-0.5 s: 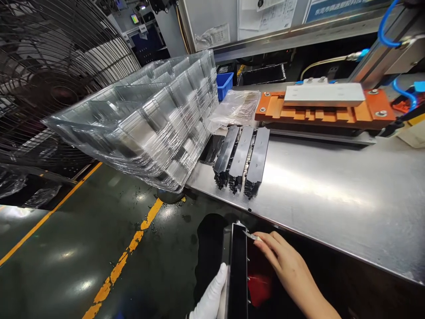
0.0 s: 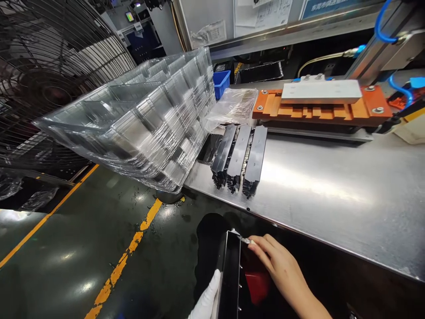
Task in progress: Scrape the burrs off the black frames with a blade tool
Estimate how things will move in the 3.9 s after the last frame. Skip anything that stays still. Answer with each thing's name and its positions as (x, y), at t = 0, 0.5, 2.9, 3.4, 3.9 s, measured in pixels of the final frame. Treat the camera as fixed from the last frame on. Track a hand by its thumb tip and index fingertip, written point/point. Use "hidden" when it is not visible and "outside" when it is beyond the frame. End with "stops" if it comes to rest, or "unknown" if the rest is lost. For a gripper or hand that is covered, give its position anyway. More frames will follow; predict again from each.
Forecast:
black plastic frame with silver panel: (229, 282) (225, 278) (190, 240) (191, 239) hidden
metal blade tool: (252, 244) (253, 255) hidden hidden (259, 247)
left hand: (220, 274)/(230, 273) (215, 267)/(226, 266) (167, 239)/(179, 220) (169, 236)/(182, 221) unknown
right hand: (255, 244)/(250, 240) (252, 253)/(247, 259) unknown

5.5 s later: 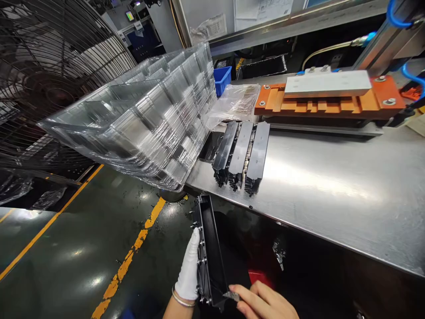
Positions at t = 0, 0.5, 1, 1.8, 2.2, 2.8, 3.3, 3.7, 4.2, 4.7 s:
black plastic frame with silver panel: (211, 251) (205, 241) (206, 259) (239, 267) (241, 266) (243, 269) (238, 260) (236, 262) (231, 254) (207, 250)
metal blade tool: hidden hidden (251, 281) (269, 257) (268, 262) (276, 254) (270, 276) (271, 283) (273, 269) (257, 279)
left hand: (199, 233)/(209, 231) (191, 229)/(202, 222) (194, 251)/(210, 227) (224, 283)/(230, 246) (228, 285)/(233, 243) (228, 293)/(232, 247) (223, 273)/(227, 240) (224, 276)/(226, 242) (215, 268)/(222, 236) (205, 255)/(225, 232)

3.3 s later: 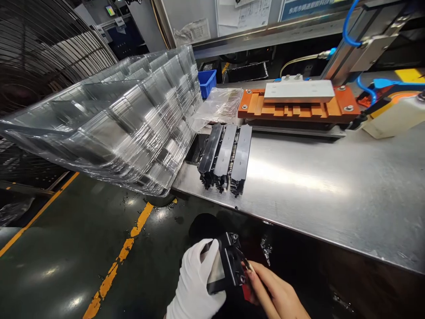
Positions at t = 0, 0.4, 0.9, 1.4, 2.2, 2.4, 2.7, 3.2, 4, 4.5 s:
black plastic frame with silver panel: (225, 263) (224, 265) (219, 258) (195, 256) (192, 261) (191, 262) (192, 264) (198, 258) (200, 255) (192, 251)
metal blade tool: (256, 276) (256, 284) (259, 269) (244, 281) (254, 260) (254, 260) (252, 258) (252, 278) (250, 283) (239, 287)
left hand: (212, 278)/(214, 244) (212, 281)/(214, 246) (203, 273)/(210, 240) (193, 261)/(213, 236) (189, 268)/(214, 240) (188, 269)/(214, 241) (188, 273)/(219, 247) (196, 271)/(221, 242) (195, 267)/(220, 236) (172, 258)/(185, 250)
right hand: (250, 279)/(238, 270) (253, 282)/(248, 295) (249, 270)/(248, 274) (235, 266)/(230, 277) (246, 264)/(238, 247) (246, 264)/(236, 247) (247, 262)/(235, 247) (246, 265)/(239, 278) (244, 266)/(239, 281) (240, 273)/(229, 276)

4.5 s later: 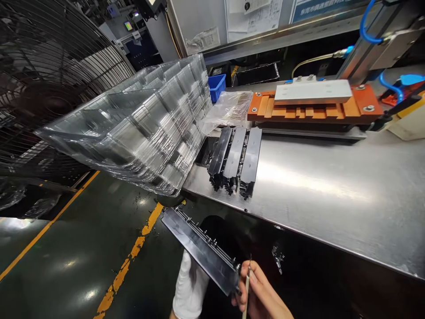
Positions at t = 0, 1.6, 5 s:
black plastic frame with silver panel: (201, 250) (215, 264) hidden
metal blade tool: (247, 288) (255, 287) (245, 264)
left hand: (181, 255)/(194, 248) (209, 274)/(222, 274) unknown
right hand: (249, 273)/(237, 277) (231, 307)/(257, 299) (241, 265)/(233, 262)

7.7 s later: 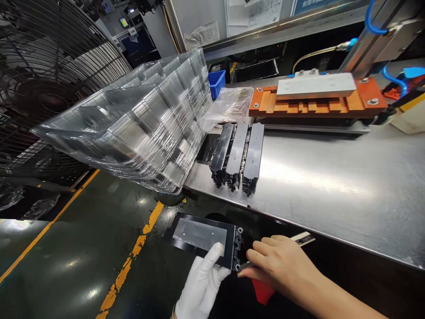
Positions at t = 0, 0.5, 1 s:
black plastic frame with silver panel: (205, 240) (193, 249) (183, 261)
left hand: (222, 244)/(223, 240) (218, 252)/(212, 242) (220, 258)/(209, 244)
right hand: (241, 273)/(259, 267) (242, 258)/(253, 252) (242, 258)/(245, 255)

